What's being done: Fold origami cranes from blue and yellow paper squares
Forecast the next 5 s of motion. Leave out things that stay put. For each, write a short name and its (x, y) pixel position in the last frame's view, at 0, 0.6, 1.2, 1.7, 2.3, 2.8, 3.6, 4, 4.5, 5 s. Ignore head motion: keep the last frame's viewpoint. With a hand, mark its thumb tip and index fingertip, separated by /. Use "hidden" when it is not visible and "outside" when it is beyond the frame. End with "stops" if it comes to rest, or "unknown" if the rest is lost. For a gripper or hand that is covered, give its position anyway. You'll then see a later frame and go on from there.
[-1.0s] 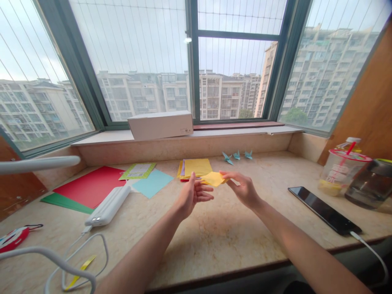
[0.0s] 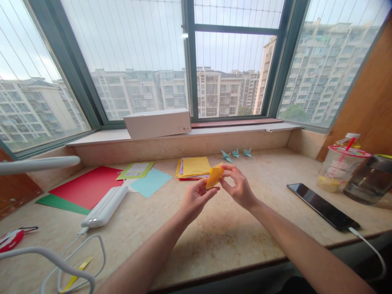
partly folded yellow origami paper: (214, 176) (215, 178) (218, 186) (216, 184) (219, 187) (214, 175) (203, 177) (210, 180) (206, 181) (208, 184)
left hand: (217, 190)/(218, 180) (211, 183)/(214, 186) (213, 186)/(218, 188) (209, 182)/(213, 187) (216, 190)/(219, 195) (217, 186)/(219, 187) (204, 179)/(208, 188) (207, 182)/(212, 194) (211, 187)/(209, 199) (204, 180)/(207, 195)
right hand: (221, 180)/(219, 179) (220, 179)/(220, 172) (220, 185)/(218, 187) (219, 183)/(216, 177) (218, 184)/(217, 178) (217, 180)/(219, 176) (210, 186)/(204, 181) (210, 186)/(212, 189) (210, 187)/(209, 188) (216, 185)/(212, 180)

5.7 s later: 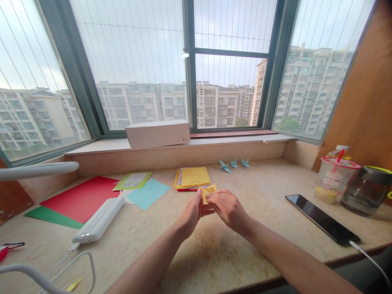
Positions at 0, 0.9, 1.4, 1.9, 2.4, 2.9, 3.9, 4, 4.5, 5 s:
partly folded yellow origami paper: (209, 194) (209, 195) (211, 199) (215, 197) (215, 198) (215, 201) (211, 207) (211, 208) (216, 209) (213, 203)
left hand: (202, 188)/(214, 193) (213, 198)/(214, 195) (213, 201)/(215, 199) (217, 203)/(216, 193) (216, 204)/(219, 195) unknown
right hand: (213, 204)/(203, 204) (218, 190)/(217, 191) (212, 199)/(214, 192) (217, 193)/(219, 185) (220, 196)/(219, 191) (217, 195)/(217, 190) (216, 195)/(212, 189) (216, 194)/(213, 188) (216, 191)/(215, 192) (212, 196)/(213, 191)

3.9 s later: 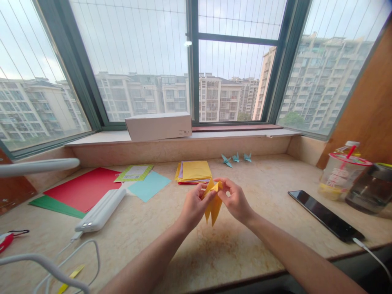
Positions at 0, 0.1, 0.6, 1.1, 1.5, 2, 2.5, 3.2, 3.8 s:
partly folded yellow origami paper: (213, 202) (213, 202) (217, 204) (214, 198) (208, 188) (213, 186) (215, 187) (207, 189) (207, 193)
left hand: (216, 192)/(214, 191) (215, 191)/(215, 193) (216, 193)/(218, 198) (214, 189)/(212, 190) (210, 185)/(211, 184) (210, 187)/(209, 184) (207, 185)/(207, 186) (211, 187)/(213, 184) (212, 189)/(216, 187)
right hand: (218, 190)/(214, 184) (218, 189)/(214, 183) (217, 186)/(216, 186) (214, 191)/(215, 185) (212, 195)/(207, 190) (216, 189)/(216, 179) (220, 186)/(217, 181) (217, 191)/(214, 184) (218, 191)/(212, 189)

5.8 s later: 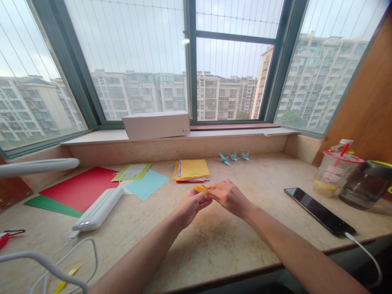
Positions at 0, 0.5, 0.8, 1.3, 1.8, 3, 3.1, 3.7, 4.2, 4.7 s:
partly folded yellow origami paper: (202, 189) (204, 188) (207, 188) (206, 183) (203, 180) (208, 183) (206, 182) (203, 185) (202, 184) (204, 187)
left hand: (210, 197)/(213, 190) (213, 192)/(214, 187) (214, 192)/(215, 187) (211, 187)/(217, 187) (209, 186)/(212, 184) (207, 184)/(205, 180) (207, 184)/(201, 177) (212, 188)/(208, 183) (211, 188)/(208, 184) (210, 191)/(209, 186)
right hand: (210, 197)/(208, 195) (215, 188)/(210, 188) (213, 188)/(211, 185) (215, 190)/(214, 194) (213, 191)/(210, 187) (214, 187)/(213, 183) (212, 188)/(210, 185) stops

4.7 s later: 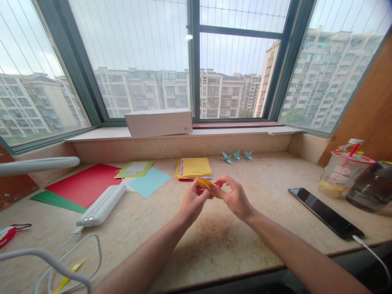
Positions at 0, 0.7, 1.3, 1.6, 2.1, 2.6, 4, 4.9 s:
partly folded yellow origami paper: (207, 185) (203, 182) (208, 185) (209, 186) (212, 193) (213, 195) (215, 181) (213, 189)
left hand: (213, 189)/(212, 185) (211, 188)/(209, 184) (213, 187)/(210, 187) (211, 186)/(211, 186) (215, 187)/(215, 187) (219, 191)/(219, 190) stops
right hand: (213, 187)/(212, 185) (212, 193)/(204, 186) (215, 184)/(211, 184) (213, 185)/(212, 179) (215, 182)/(211, 183) (217, 182)/(215, 184) (222, 177)/(216, 179) (219, 182)/(221, 170)

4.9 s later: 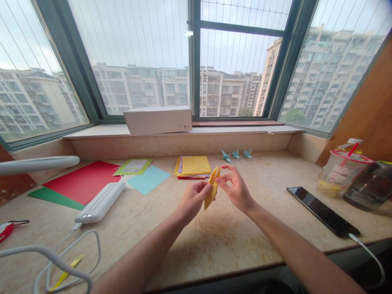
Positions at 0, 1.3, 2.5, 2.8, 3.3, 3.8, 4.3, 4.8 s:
partly folded yellow origami paper: (212, 187) (210, 181) (212, 187) (216, 186) (210, 184) (213, 177) (212, 188) (211, 185)
left hand: (214, 184)/(215, 188) (212, 183)/(207, 176) (210, 182)/(213, 180) (213, 188)/(218, 181) (210, 183)/(207, 174) (209, 182)/(213, 185) (211, 183)/(209, 179) (211, 182)/(207, 181)
right hand: (217, 180)/(220, 168) (216, 184)/(213, 180) (219, 189)/(212, 180) (219, 183)/(216, 183) (214, 185)/(213, 177) (219, 181)/(215, 180) (216, 186)/(214, 188) (216, 184)/(214, 175)

